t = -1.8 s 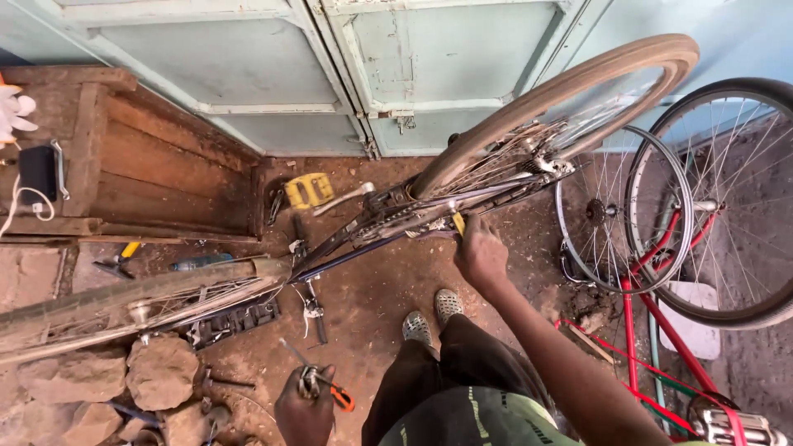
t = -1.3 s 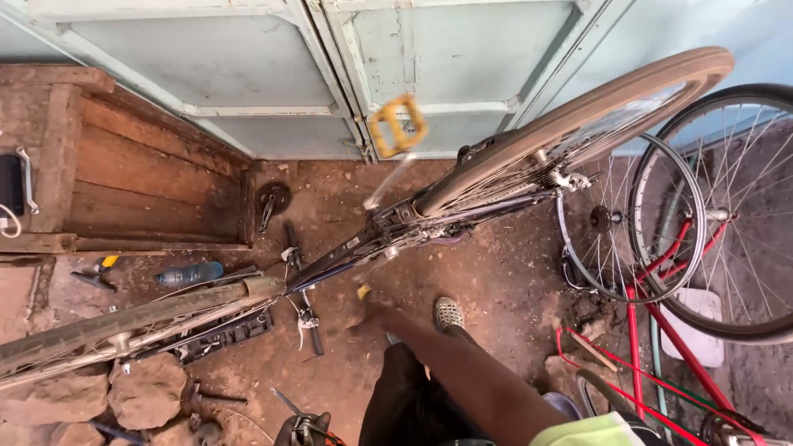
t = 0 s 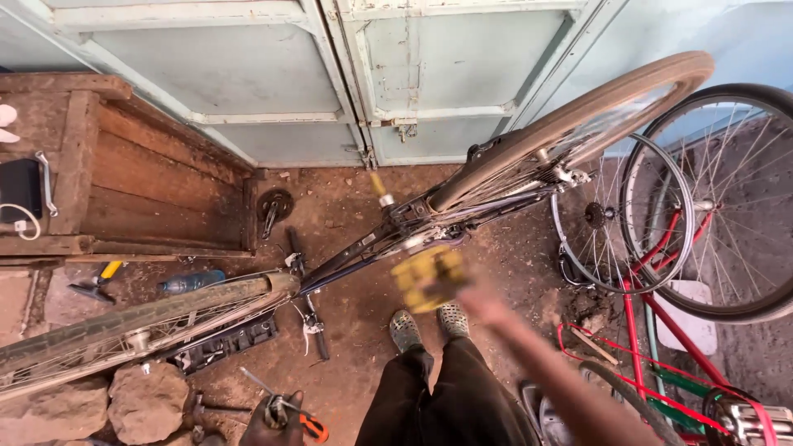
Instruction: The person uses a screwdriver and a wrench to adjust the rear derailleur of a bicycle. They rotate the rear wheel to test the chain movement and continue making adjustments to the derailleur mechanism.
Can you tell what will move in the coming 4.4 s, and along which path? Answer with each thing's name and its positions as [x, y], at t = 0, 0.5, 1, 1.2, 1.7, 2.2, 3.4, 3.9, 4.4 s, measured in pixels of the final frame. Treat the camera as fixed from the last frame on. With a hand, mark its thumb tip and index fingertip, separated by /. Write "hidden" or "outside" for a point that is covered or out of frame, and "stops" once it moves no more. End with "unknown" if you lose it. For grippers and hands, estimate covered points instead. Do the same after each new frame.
yellow bicycle pedal: [429, 278] [351, 314] [405, 280] [357, 304] [368, 302] [470, 252] stops
orange-handled screwdriver: [287, 405] [297, 417] [315, 380] [303, 396] [285, 413] [300, 436] [511, 445] [709, 445] [789, 404]
orange-handled pliers: hidden hidden hidden hidden hidden hidden [454, 363] [561, 378] [634, 393]
silver folding hex key multi-tool: [276, 413] [287, 420] [307, 383] [294, 394] [282, 406] [306, 394] [418, 351] [537, 359] [619, 358]
left hand: [302, 396]/[296, 406] [311, 403]/[299, 409] [329, 371]/[314, 382] [317, 377]/[304, 383] [308, 390]/[295, 399] [332, 382]/[320, 386] [457, 339]/[455, 342] [576, 356]/[564, 349] [649, 353]/[647, 360]
right hand: [427, 286]/[418, 279] [344, 340]/[358, 304] [408, 292]/[410, 289] [360, 322]/[363, 294] [360, 330]/[371, 302] [529, 285]/[516, 288] [459, 425]/[454, 349] [558, 412]/[557, 346] [613, 352]/[608, 346]

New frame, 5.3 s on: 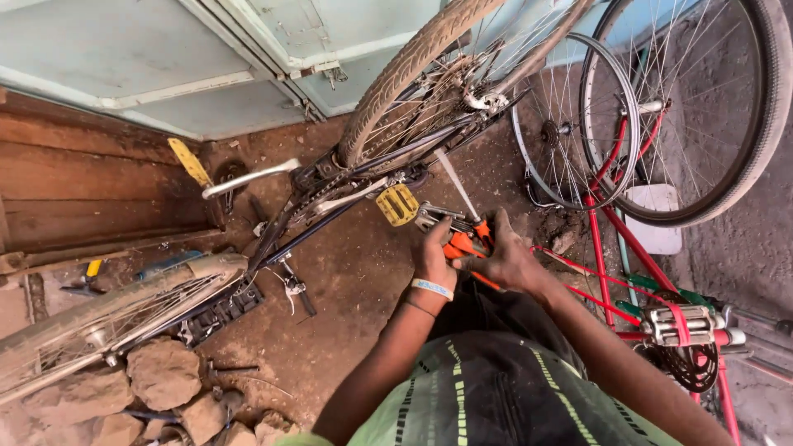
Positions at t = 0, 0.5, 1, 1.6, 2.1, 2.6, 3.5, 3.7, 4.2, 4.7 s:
orange-handled screwdriver: [473, 213] [515, 251] [479, 239] [464, 220] [476, 200] stops
orange-handled pliers: [461, 248] [523, 239] [487, 228] [470, 208] [498, 206] [498, 206] [498, 206] [498, 206] [497, 188] [496, 170]
silver folding hex key multi-tool: [436, 219] [417, 210] [468, 245] [457, 260] [471, 229] [507, 198] [478, 180] [479, 173] [484, 162] [543, 158]
left hand: [449, 214]/[449, 223] [428, 213]/[427, 216] [474, 246]/[474, 243] [464, 263]/[464, 260] [474, 225]/[475, 224] [505, 199]/[510, 201] [482, 186]/[488, 186] [480, 181]/[486, 181] [493, 171]/[490, 166] [516, 147]/[508, 135]
right hand: [452, 266]/[477, 229] [508, 267]/[518, 267] [477, 240]/[487, 239] [471, 228]/[472, 219] [485, 221]/[481, 212] [520, 209]/[521, 192] [493, 183]/[488, 176] [493, 169]/[483, 169] [494, 158]/[480, 155] [546, 137]/[540, 146]

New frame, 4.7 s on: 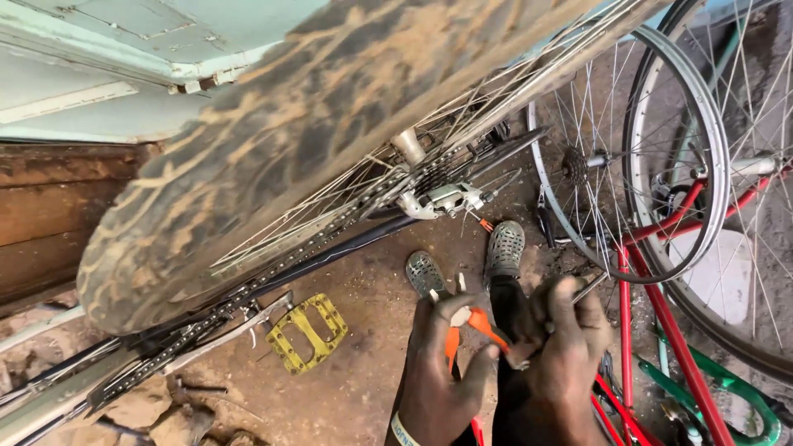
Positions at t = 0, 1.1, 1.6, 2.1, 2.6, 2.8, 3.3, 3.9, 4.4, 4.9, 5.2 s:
orange-handled pliers: [463, 321] [431, 305] [425, 309] [454, 315] [462, 320] [477, 314] [438, 321] [436, 318] [403, 319] [412, 271] [421, 264]
silver folding hex key multi-tool: [545, 332] [499, 234] [495, 232] [517, 290] [527, 294] [528, 293] [527, 253] [504, 277] [494, 276] [491, 288] [486, 286]
left hand: [487, 343]/[478, 300] [449, 298]/[423, 250] [440, 304]/[417, 260] [476, 309]/[425, 256] [492, 319]/[481, 310] [510, 316]/[508, 298] [475, 326]/[471, 312] [467, 328]/[465, 307] [446, 319]/[447, 303] [461, 261]/[461, 263] [473, 256]/[484, 271]
right hand: [557, 287]/[545, 299] [455, 218]/[474, 207] [457, 213]/[469, 211] [484, 280]/[479, 286] [492, 296]/[486, 285] [499, 294]/[493, 288] [488, 243]/[491, 241] [470, 236]/[472, 235] [471, 230]/[476, 230] [489, 241]/[468, 222] [482, 241]/[460, 225]

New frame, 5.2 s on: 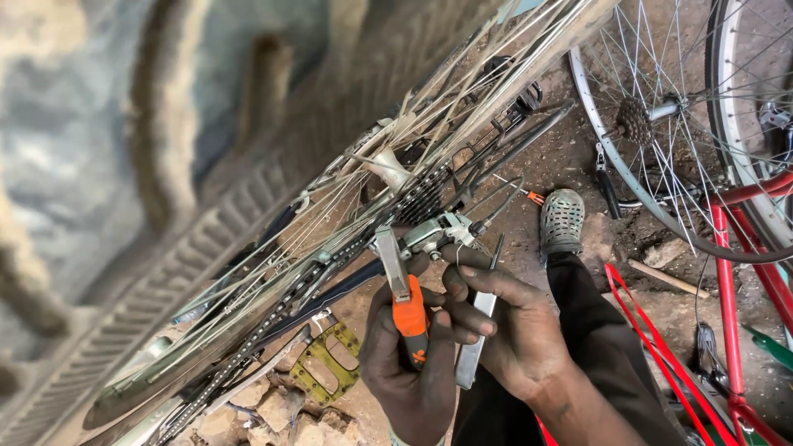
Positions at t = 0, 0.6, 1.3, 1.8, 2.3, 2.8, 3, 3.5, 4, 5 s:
orange-handled pliers: [406, 304] [396, 319] [398, 307] [394, 318] [402, 338] [407, 339] [400, 353] [408, 338] [418, 324] [426, 323]
silver folding hex key multi-tool: [477, 328] [481, 324] [471, 318] [467, 318] [463, 325] [456, 321] [451, 324] [453, 324] [460, 319] [482, 310]
left hand: [443, 311]/[454, 332] [436, 321]/[427, 298] [435, 319]/[433, 320] [432, 328]/[428, 326] [429, 353]/[422, 344] [424, 362]/[422, 354] [415, 377]/[413, 366] [413, 365]/[404, 362] [422, 352]/[421, 335] [437, 355]/[432, 343]
right hand: [467, 276]/[444, 255] [453, 275]/[454, 266] [445, 268]/[452, 265] [443, 259]/[458, 261] [447, 258]/[457, 255] [446, 253]/[457, 256] [449, 253]/[455, 252] [449, 247]/[453, 258] [446, 250]/[456, 259] [452, 254]/[457, 257]

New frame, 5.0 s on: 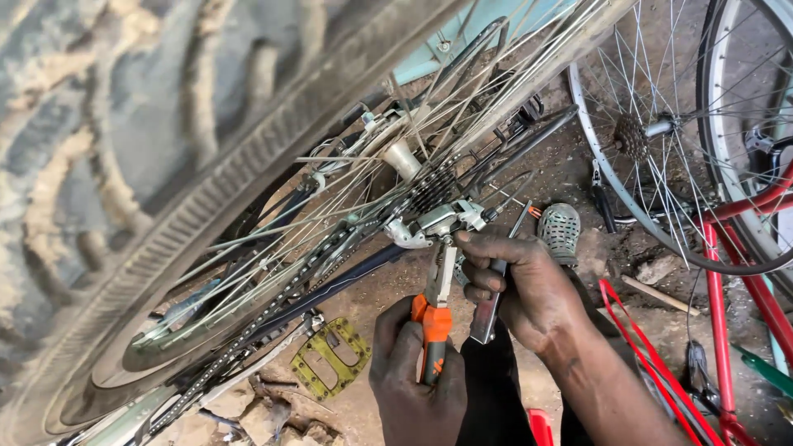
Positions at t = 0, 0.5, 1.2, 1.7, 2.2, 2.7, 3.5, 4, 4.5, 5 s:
orange-handled pliers: [435, 312] [434, 313] [430, 310] [426, 315] [422, 315] [420, 314] [432, 308] [432, 313] [424, 307] [405, 304]
silver folding hex key multi-tool: [489, 301] [489, 300] [488, 299] [493, 304] [498, 252] [511, 268] [466, 280] [506, 290] [545, 310] [493, 302]
left hand: [445, 343]/[441, 331] [442, 330]/[439, 345] [453, 314]/[427, 291] [458, 325]/[436, 297] [456, 334]/[432, 303] [458, 335]/[434, 300] [456, 342]/[437, 300] [449, 345]/[438, 316] [441, 344]/[432, 309] [424, 343]/[418, 306]
right hand: [461, 246]/[467, 249] [463, 247]/[456, 244] [460, 243]/[457, 243] [459, 247]/[466, 248] [448, 240]/[464, 253] [458, 234]/[476, 236] [443, 249]/[430, 240] [464, 265]/[487, 257] [504, 301]/[510, 286] [475, 266]/[473, 241]

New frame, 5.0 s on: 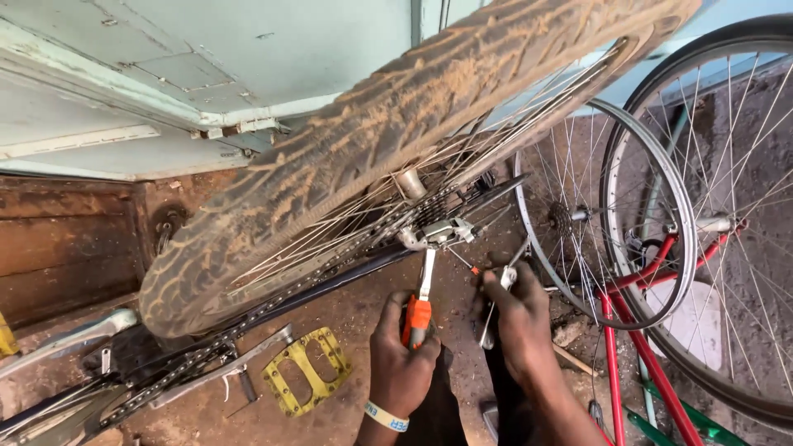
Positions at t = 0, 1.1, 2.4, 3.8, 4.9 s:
silver folding hex key multi-tool: [498, 304] [474, 274] [482, 283] [475, 310] [466, 284]
left hand: [434, 340]/[432, 306] [417, 337]/[418, 301] stops
right hand: [489, 273]/[483, 256] [462, 269]/[464, 264] [467, 293]/[483, 267] [467, 284]/[474, 313] [470, 302]/[458, 261]

